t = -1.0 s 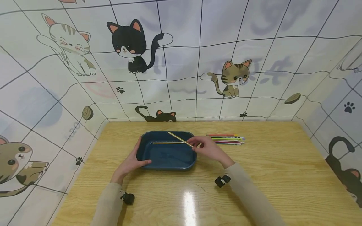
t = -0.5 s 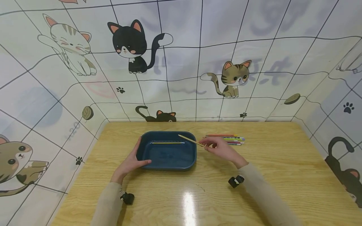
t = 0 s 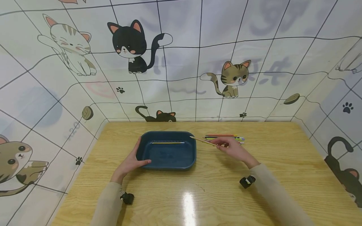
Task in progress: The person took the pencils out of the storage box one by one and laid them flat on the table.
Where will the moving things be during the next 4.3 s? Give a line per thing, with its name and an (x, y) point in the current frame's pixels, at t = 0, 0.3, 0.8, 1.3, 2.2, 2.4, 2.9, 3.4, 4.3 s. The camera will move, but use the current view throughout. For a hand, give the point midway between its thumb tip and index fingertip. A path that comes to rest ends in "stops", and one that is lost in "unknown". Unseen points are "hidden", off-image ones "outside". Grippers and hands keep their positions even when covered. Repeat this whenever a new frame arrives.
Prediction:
pale yellow pencil: (206, 142) (215, 142) (221, 143) stops
right hand: (216, 145) (223, 144) (230, 145) (231, 143) (227, 142) (222, 141) (208, 140) (196, 140) (183, 142)

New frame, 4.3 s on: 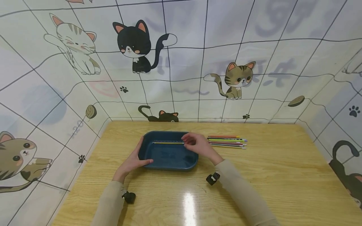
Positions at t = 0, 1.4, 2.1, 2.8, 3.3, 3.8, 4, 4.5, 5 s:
yellow and black striped pencil: (170, 143) (170, 143) (169, 143) (169, 147) (168, 148) (167, 145) (167, 144) (175, 139) (199, 140)
right hand: (185, 142) (174, 142) (173, 145) (175, 147) (173, 149) (172, 148) (173, 147) (184, 142) (208, 142)

